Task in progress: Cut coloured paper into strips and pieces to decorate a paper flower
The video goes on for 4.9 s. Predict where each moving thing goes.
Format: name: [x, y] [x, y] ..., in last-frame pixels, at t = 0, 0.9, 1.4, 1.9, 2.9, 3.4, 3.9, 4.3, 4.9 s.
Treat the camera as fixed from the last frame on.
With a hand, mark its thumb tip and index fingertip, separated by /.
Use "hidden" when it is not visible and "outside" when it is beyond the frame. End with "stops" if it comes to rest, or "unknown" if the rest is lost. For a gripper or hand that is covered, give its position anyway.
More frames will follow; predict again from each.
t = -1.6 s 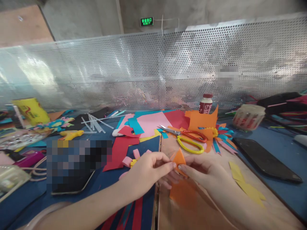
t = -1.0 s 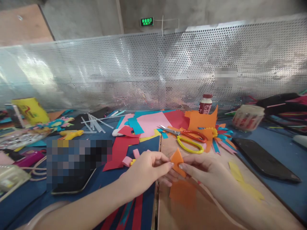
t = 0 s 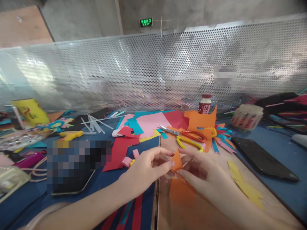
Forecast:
small folded orange paper square: [177, 162] [179, 163] [177, 165] [178, 168] [172, 165] [174, 169] [173, 169] [173, 169] [175, 166]
left hand: [174, 163]/[175, 156] [173, 165]/[173, 155] [175, 161]/[174, 166] [173, 159]/[178, 168] unknown
right hand: [179, 169]/[176, 152] [183, 160]/[187, 171] [183, 162]/[183, 164] [188, 164]/[185, 163] [183, 176]/[173, 178] [180, 165]/[177, 165] [179, 167]/[177, 167] [176, 167]/[175, 174] [178, 164]/[175, 170]

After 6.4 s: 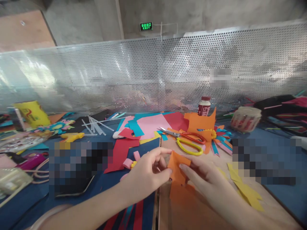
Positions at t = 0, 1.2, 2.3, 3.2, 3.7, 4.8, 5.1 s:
small folded orange paper square: [178, 167] [178, 172] [175, 175] [177, 176] [178, 178] [178, 185] [178, 185]
left hand: [172, 169]/[172, 153] [177, 165]/[173, 169] [176, 161]/[176, 165] [177, 161]/[176, 167] [178, 164]/[177, 168] [178, 168]/[177, 173] [179, 168]/[178, 172]
right hand: [181, 165]/[174, 162] [183, 171]/[180, 176] [178, 172]/[175, 169] [297, 167]/[274, 161] [296, 158]/[276, 153] [176, 183]/[179, 190] [176, 181]/[180, 191]

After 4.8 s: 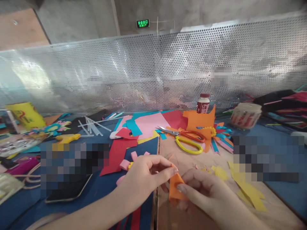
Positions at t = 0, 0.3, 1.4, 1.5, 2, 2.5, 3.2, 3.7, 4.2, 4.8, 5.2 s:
small folded orange paper square: [177, 187] [177, 187] [177, 186] [177, 186] [179, 190] [183, 203] [180, 189] [177, 184] stops
left hand: [177, 170]/[176, 174] [177, 170]/[177, 173] [176, 170]/[177, 171] [176, 171]/[177, 170] [180, 175]/[169, 143] [185, 190]/[164, 138] [178, 172]/[155, 135] [176, 167]/[154, 135] [175, 167]/[158, 136] [175, 169]/[165, 142] [177, 166]/[175, 171]
right hand: [175, 186]/[178, 192] [175, 184]/[179, 194] [174, 186]/[180, 192] [174, 185]/[180, 192] [182, 175]/[178, 176] [182, 183]/[183, 188] [179, 177]/[176, 182] [175, 188]/[178, 197] [176, 187]/[179, 198] [175, 188]/[178, 198] [177, 186]/[184, 198]

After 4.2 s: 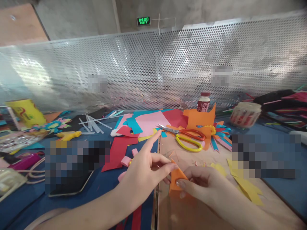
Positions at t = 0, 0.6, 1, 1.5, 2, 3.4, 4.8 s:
small folded orange paper square: [177, 179] [176, 179] [177, 179] [182, 197] [176, 177] [162, 153] [189, 209]
scissors with yellow and red handles: [183, 135] [183, 135] [183, 135] [183, 135] [183, 135] [181, 135] [174, 123]
left hand: [176, 163]/[158, 133] [176, 164]/[166, 139] [178, 162]/[176, 167] [179, 177]/[178, 180] [174, 159]/[169, 162] [167, 148]/[163, 155] [199, 208]/[192, 205]
right hand: [176, 182]/[178, 193] [175, 183]/[178, 193] [177, 181]/[184, 193] [176, 180]/[190, 200] [181, 175]/[190, 199] [184, 139]/[190, 134] [178, 154]/[186, 118]

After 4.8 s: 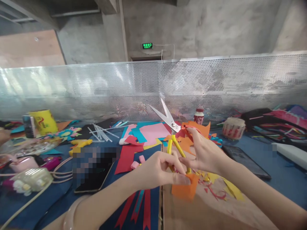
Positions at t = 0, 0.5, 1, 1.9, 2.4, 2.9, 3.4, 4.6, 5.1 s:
small folded orange paper square: [186, 185] [205, 145] [179, 115] [180, 121] stops
scissors with yellow and red handles: [176, 133] [222, 122] [194, 143] [191, 148] stops
left hand: [192, 183]/[188, 182] [205, 144]/[202, 144] [182, 114]/[180, 117] [184, 122]/[177, 107] [183, 123]/[178, 107] [184, 123]/[179, 108] stops
right hand: [179, 157]/[184, 130] [210, 132]/[219, 116] [190, 150]/[189, 151] [187, 155]/[185, 154] [186, 155]/[187, 157] [187, 155]/[186, 156] [187, 154]/[187, 155] [185, 156]/[186, 158] [185, 154]/[188, 159]

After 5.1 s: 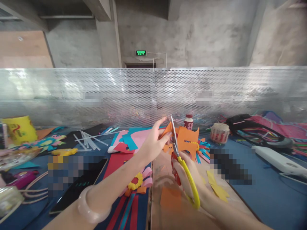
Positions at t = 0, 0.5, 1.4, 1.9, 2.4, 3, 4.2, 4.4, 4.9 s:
small folded orange paper square: [167, 130] [167, 130] [165, 129] [155, 146] [174, 164] [165, 146] [150, 135] [147, 133] [159, 142]
scissors with yellow and red handles: [178, 157] [178, 157] [180, 152] [180, 148] [172, 145] [199, 129] [172, 163] [172, 162] [175, 161]
left hand: [171, 133]/[167, 118] [171, 132]/[167, 118] [168, 133]/[168, 131] [156, 147]/[156, 152] [176, 165]/[179, 169] [166, 155]/[172, 150] [155, 136]/[143, 123] [152, 135]/[148, 128] [158, 141]/[158, 137]
right hand: [173, 162]/[177, 167] [173, 161]/[175, 167] [174, 154]/[177, 161] [181, 152]/[184, 151] [175, 156]/[173, 148] [192, 139]/[196, 132] [166, 169]/[167, 168] [165, 170]/[168, 168] [168, 164]/[170, 166]

